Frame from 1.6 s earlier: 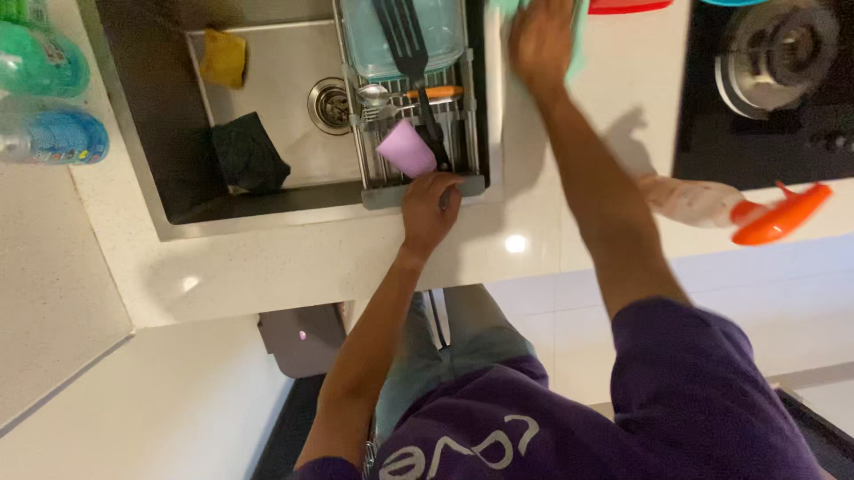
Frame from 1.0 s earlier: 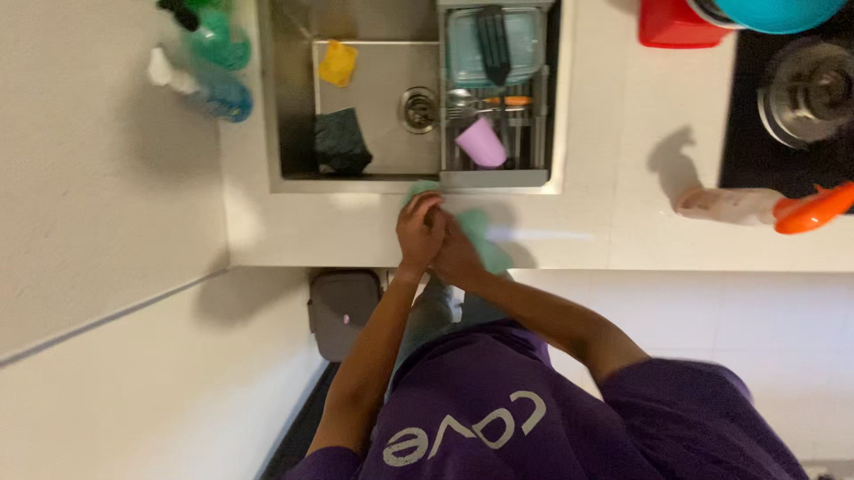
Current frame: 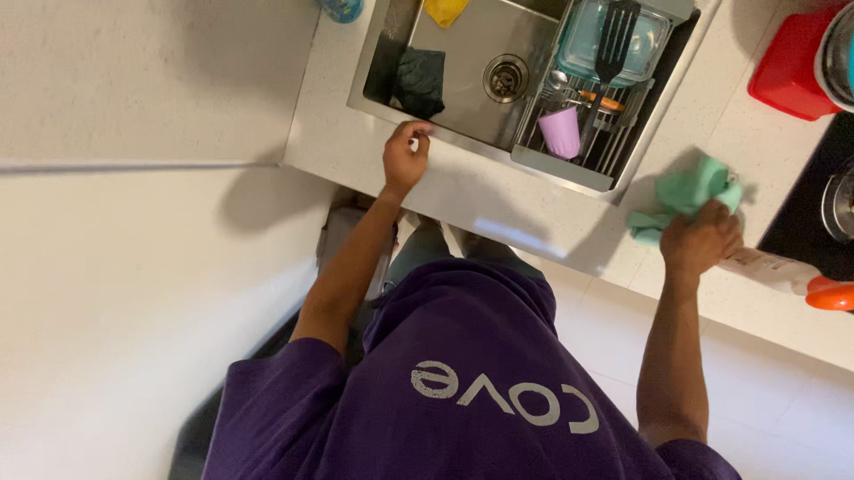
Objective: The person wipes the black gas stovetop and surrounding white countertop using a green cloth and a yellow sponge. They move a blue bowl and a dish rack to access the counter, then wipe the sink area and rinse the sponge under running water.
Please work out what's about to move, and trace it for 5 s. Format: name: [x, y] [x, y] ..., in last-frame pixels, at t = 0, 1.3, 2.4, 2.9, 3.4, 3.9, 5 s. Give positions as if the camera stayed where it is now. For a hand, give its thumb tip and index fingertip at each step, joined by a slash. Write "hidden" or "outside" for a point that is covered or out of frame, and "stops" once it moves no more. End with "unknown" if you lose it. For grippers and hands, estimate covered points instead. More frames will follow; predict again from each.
green cloth: [686, 196] [750, 187] stops
dark scouring cloth: [419, 81] [459, 82] [515, 80] [511, 78] [513, 83] [526, 86] [515, 81]
left hand: [425, 132]/[428, 125] [476, 92]/[472, 84] [509, 34]/[519, 39] [504, 50]/[522, 61] [511, 58]/[523, 62] [518, 66]/[528, 76] [510, 49]/[520, 58]
right hand: [689, 218]/[713, 200] outside [537, 52]/[526, 63] [514, 44]/[525, 35] [525, 61]/[521, 61] [546, 55]/[540, 57] [532, 50]/[519, 70]

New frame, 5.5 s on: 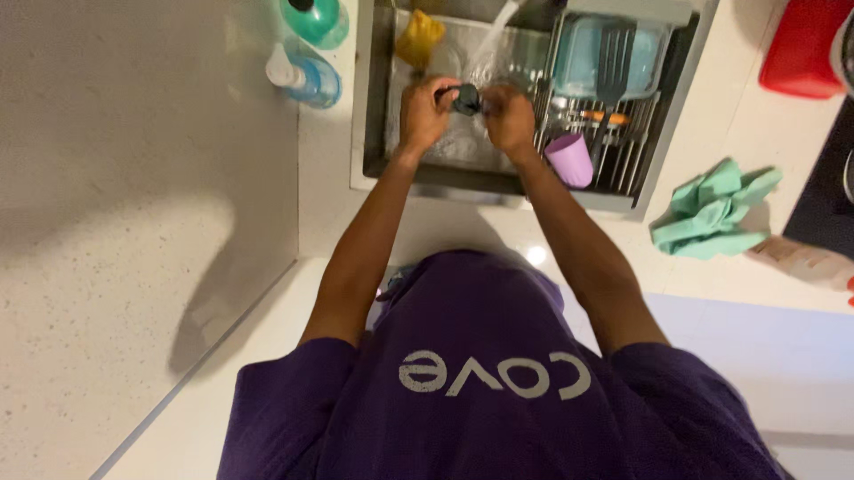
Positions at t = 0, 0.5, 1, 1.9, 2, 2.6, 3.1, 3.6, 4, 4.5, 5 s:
dark scouring cloth: [463, 99] [461, 101] [481, 99] [483, 120] [487, 112] [469, 86] [467, 117] [456, 133] [462, 87] [475, 103] [476, 122]
left hand: [456, 89]/[456, 80] [446, 86]/[457, 69] [441, 103]/[434, 94] [464, 119]/[465, 105] [455, 115]/[454, 107] [464, 93]/[464, 82] [453, 89]/[455, 98] [454, 119]/[460, 128] [452, 79]/[473, 93] [466, 72]/[485, 82] [469, 86]/[485, 94]
right hand: [491, 100]/[485, 79] [474, 89]/[475, 78] [512, 85]/[511, 82] [484, 103]/[482, 105] [495, 96]/[493, 97] [463, 104]/[467, 77] [490, 123]/[494, 110] [464, 125]/[461, 127] [467, 112]/[464, 108] [483, 69]/[493, 58] [477, 80]/[486, 81]

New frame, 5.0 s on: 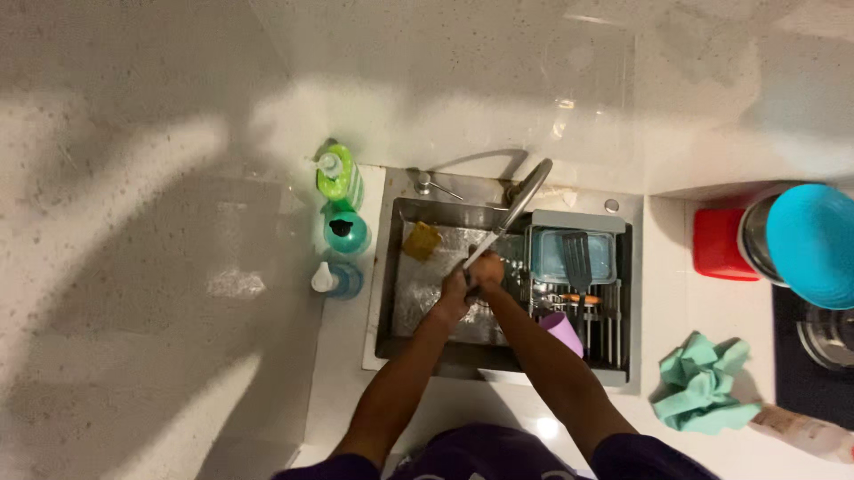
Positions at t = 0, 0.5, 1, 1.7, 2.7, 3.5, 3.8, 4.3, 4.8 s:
dark scouring cloth: [471, 281] [465, 277] [474, 281] [466, 276] [472, 275] [475, 282] [465, 295] [466, 275] [468, 254]
left hand: [462, 256]/[475, 261] [462, 259]/[476, 262] [469, 263]/[480, 271] [457, 262]/[478, 266] [458, 261]/[472, 269] [455, 268]/[469, 274] [453, 271]/[466, 278] [459, 252]/[472, 262] [468, 231]/[479, 240]
right hand: [467, 251]/[475, 253] [472, 256]/[480, 261] [483, 254]/[491, 267] [468, 286]/[471, 273] [486, 251]/[485, 253] [475, 258]/[477, 267] [471, 271]/[474, 278] [455, 261]/[461, 269] [467, 232]/[474, 238]

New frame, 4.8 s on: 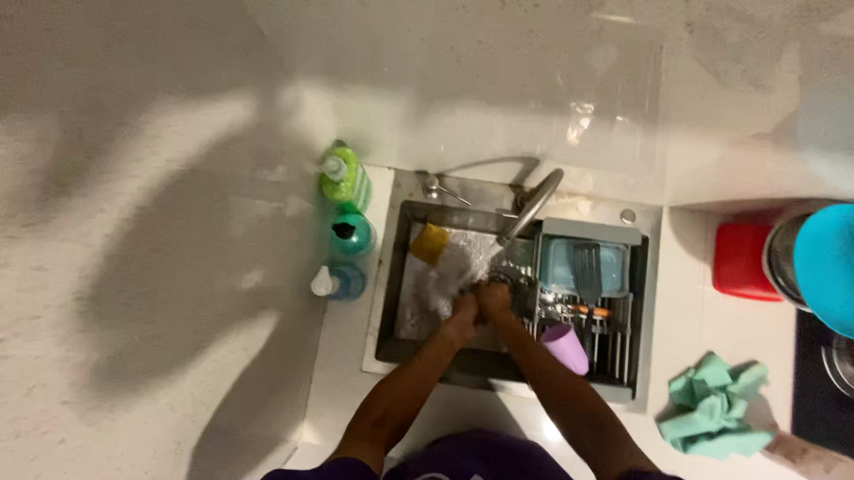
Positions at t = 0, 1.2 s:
right hand: [477, 281]/[484, 287] [488, 321]/[486, 314]

